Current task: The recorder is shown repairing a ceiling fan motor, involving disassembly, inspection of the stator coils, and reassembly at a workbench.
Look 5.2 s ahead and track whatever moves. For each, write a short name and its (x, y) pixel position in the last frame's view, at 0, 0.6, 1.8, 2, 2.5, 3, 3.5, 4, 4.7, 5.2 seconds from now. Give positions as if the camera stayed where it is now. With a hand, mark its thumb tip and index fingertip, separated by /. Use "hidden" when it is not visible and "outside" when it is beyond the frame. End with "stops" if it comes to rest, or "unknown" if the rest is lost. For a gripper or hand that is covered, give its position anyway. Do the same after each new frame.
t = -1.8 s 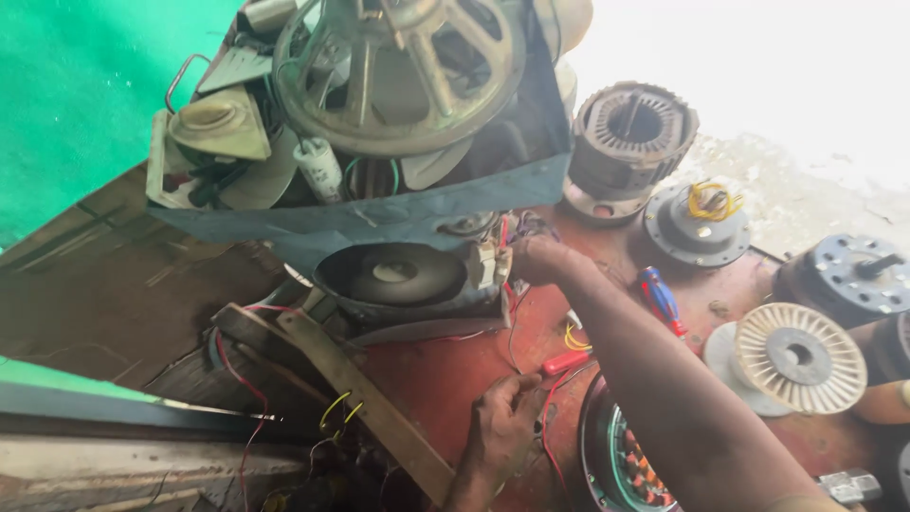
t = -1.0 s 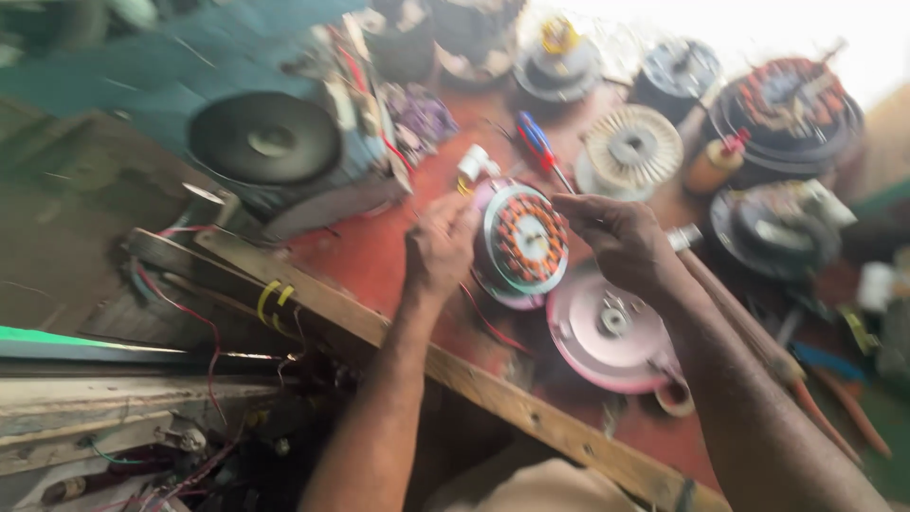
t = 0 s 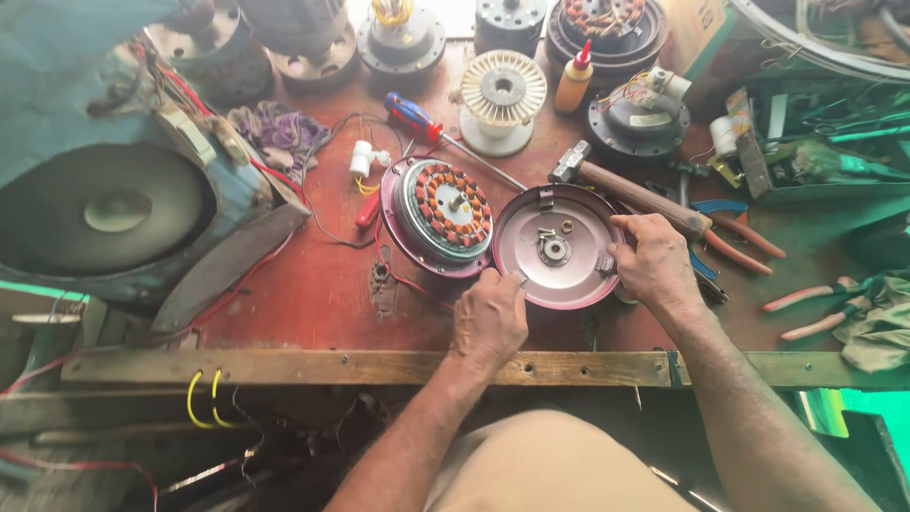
maroon fan motor with copper stator: (441, 213) (441, 213) (441, 213) (445, 197) (491, 217) (515, 214) (488, 209) (469, 220) stops
maroon bowl-shaped motor cover: (556, 247) (582, 257) (513, 76) stops
left hand: (524, 294)/(521, 283) (531, 281)/(514, 252) (404, 123)/(389, 123) (392, 157)/(393, 163) (416, 186)/(431, 177) (496, 194)/(439, 155) (498, 221)/(441, 173) (448, 228)/(424, 184) (445, 236)/(423, 188) (448, 235)/(423, 192)
right hand: (610, 246)/(614, 219) (649, 261)/(643, 242) (572, 123)/(564, 117) (507, 207)/(504, 181) (553, 170)/(517, 185) (572, 173)/(551, 183) (533, 194)/(508, 183) (504, 215)/(505, 186) (523, 191)/(505, 188) (510, 200)/(496, 196)

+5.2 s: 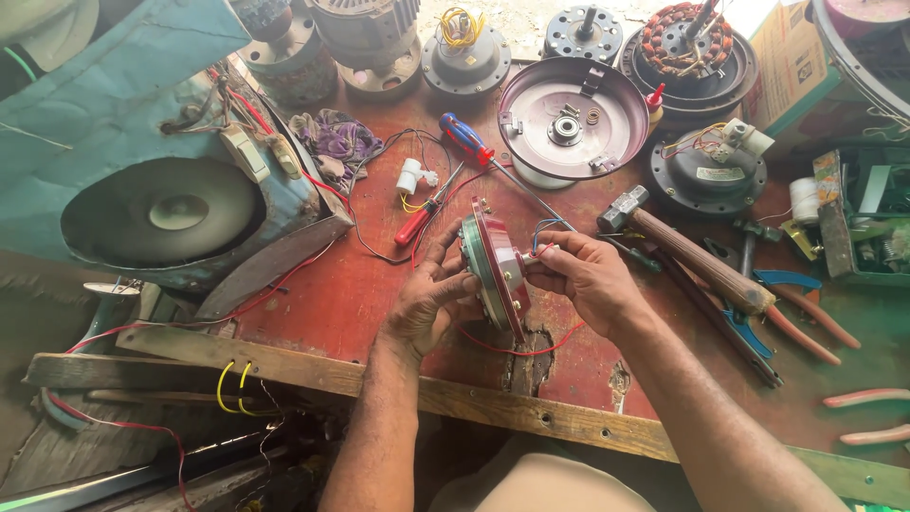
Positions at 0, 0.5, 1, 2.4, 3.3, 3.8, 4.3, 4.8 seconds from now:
maroon fan motor with copper stator: (496, 270) (491, 271) (489, 273) (488, 272) (531, 289) (546, 309) (562, 292) (562, 292)
large wooden-handled hammer: (688, 255) (661, 235) (630, 243) (657, 261) stops
left hand: (471, 279)/(460, 225) (466, 281)/(458, 223) (463, 277)/(455, 225) (457, 281)/(451, 231) (445, 267)/(444, 241) (531, 269)/(557, 247) (560, 265)/(562, 261) (545, 291)/(542, 277)
right hand: (547, 247)/(534, 240) (646, 233)/(662, 213) (612, 276)/(642, 252) (565, 249)/(575, 237) (543, 270)/(540, 249) (567, 286)/(555, 246) (585, 289)/(588, 271) (573, 280)/(583, 268)

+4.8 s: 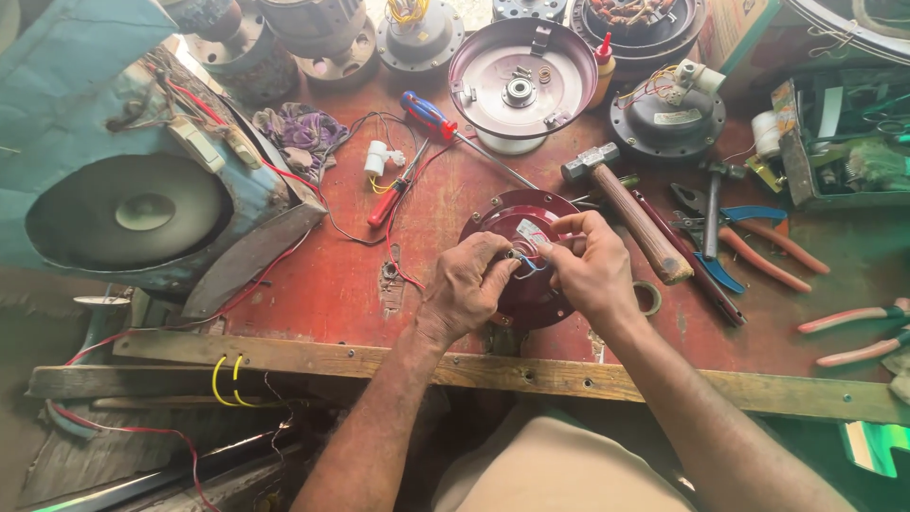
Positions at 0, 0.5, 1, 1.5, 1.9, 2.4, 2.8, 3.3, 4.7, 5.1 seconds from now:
maroon fan motor with copper stator: (528, 260) (528, 260) (528, 260) (505, 239) (512, 224) (510, 231) stops
yellow test lead wires: (226, 381) (226, 381) (226, 381) (226, 381) (226, 381) (226, 381) (226, 381) (243, 360) (486, 349) (506, 337)
left hand: (512, 262)/(508, 249) (514, 258)/(517, 245) (518, 257)/(517, 243) (507, 227)/(504, 219) (495, 219)/(503, 212) (443, 260)/(443, 233) (355, 323)/(339, 292) (182, 418)/(167, 407) (463, 323)/(469, 314) (483, 303)/(490, 297)
right hand: (542, 248)/(552, 234) (549, 249)/(537, 241) (547, 252)/(536, 246) (528, 254)/(522, 249) (491, 270)/(484, 250) (480, 292)/(467, 280) (387, 307)/(379, 289) (215, 410)/(232, 413) (532, 322)/(520, 316) (567, 297)/(552, 293)

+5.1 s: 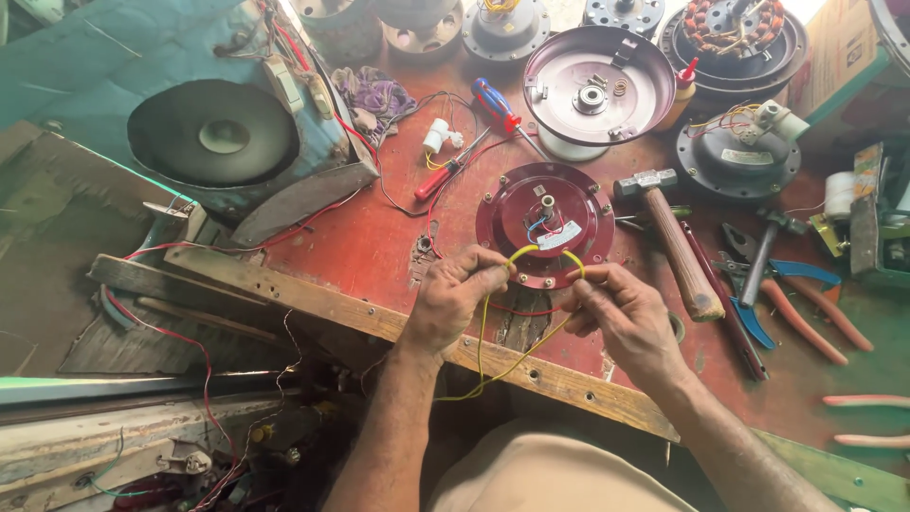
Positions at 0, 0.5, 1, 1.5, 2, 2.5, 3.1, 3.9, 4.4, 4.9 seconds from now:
yellow test lead wires: (519, 320) (531, 310) (537, 306) (536, 307) (536, 308) (533, 310) (528, 313) (529, 307) stops
left hand: (502, 273)/(510, 268) (496, 244)/(503, 241) (494, 235)/(499, 231) (492, 232)/(498, 229) (492, 230)/(498, 227) (490, 229)/(496, 226) (488, 231)/(494, 228) (484, 233)/(490, 231) stops
right hand: (584, 288)/(571, 282) (607, 235)/(596, 233) (608, 222)/(598, 221) (604, 221)/(593, 222) (602, 223)/(593, 224) (591, 238)/(581, 240) (584, 241)/(574, 238) (593, 204)/(587, 206) (591, 196)/(584, 199) (596, 210)/(588, 212)

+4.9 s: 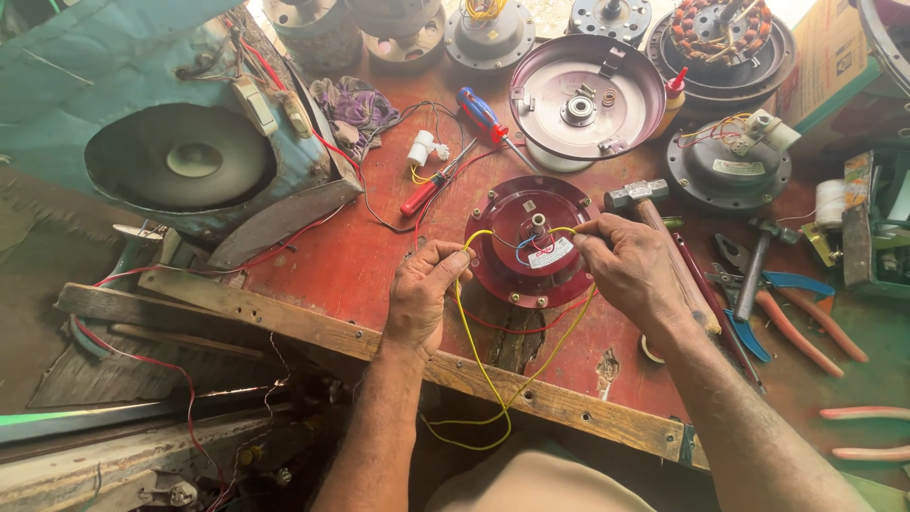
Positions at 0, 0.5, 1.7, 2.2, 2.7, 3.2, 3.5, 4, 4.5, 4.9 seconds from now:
yellow test lead wires: (512, 327) (512, 327) (496, 321) (472, 272) (471, 254) (421, 266) (390, 282) (391, 272) (362, 288) (365, 306)
white capacitor with wires: (424, 148) (424, 148) (424, 148) (424, 148) (424, 148) (424, 148) (424, 148) (428, 140) (415, 200) (414, 256)
left hand: (463, 255)/(469, 255) (461, 254)/(467, 254) (439, 256)/(441, 248) (469, 278)/(470, 279) (465, 270)/(466, 259) (424, 245)/(432, 246) (390, 245)/(396, 242) (391, 244)/(395, 248) (356, 247)/(357, 249) (370, 278)/(371, 279)
right hand: (583, 237)/(575, 237) (593, 239)/(585, 240) (576, 258)/(565, 255) (479, 273)/(475, 268) (474, 251)/(469, 257) (412, 227)/(412, 228) (431, 157)/(437, 153) (433, 142)/(444, 131) (429, 199)/(439, 195) (419, 265)/(434, 260)

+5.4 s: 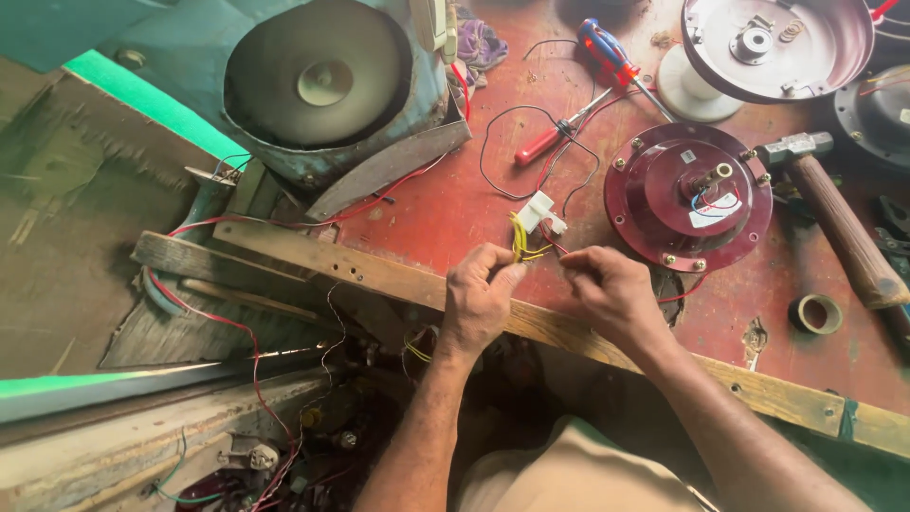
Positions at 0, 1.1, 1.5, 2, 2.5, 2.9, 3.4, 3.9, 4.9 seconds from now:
yellow test lead wires: (518, 253) (543, 302) (543, 301) (541, 304) (539, 300) (538, 291) stops
white capacitor with wires: (537, 215) (521, 207) stops
left hand: (519, 266)/(514, 264) (527, 281)/(523, 284) (526, 279)/(521, 283) (529, 281)/(522, 286) (526, 280)/(519, 281) (522, 274)/(514, 279) stops

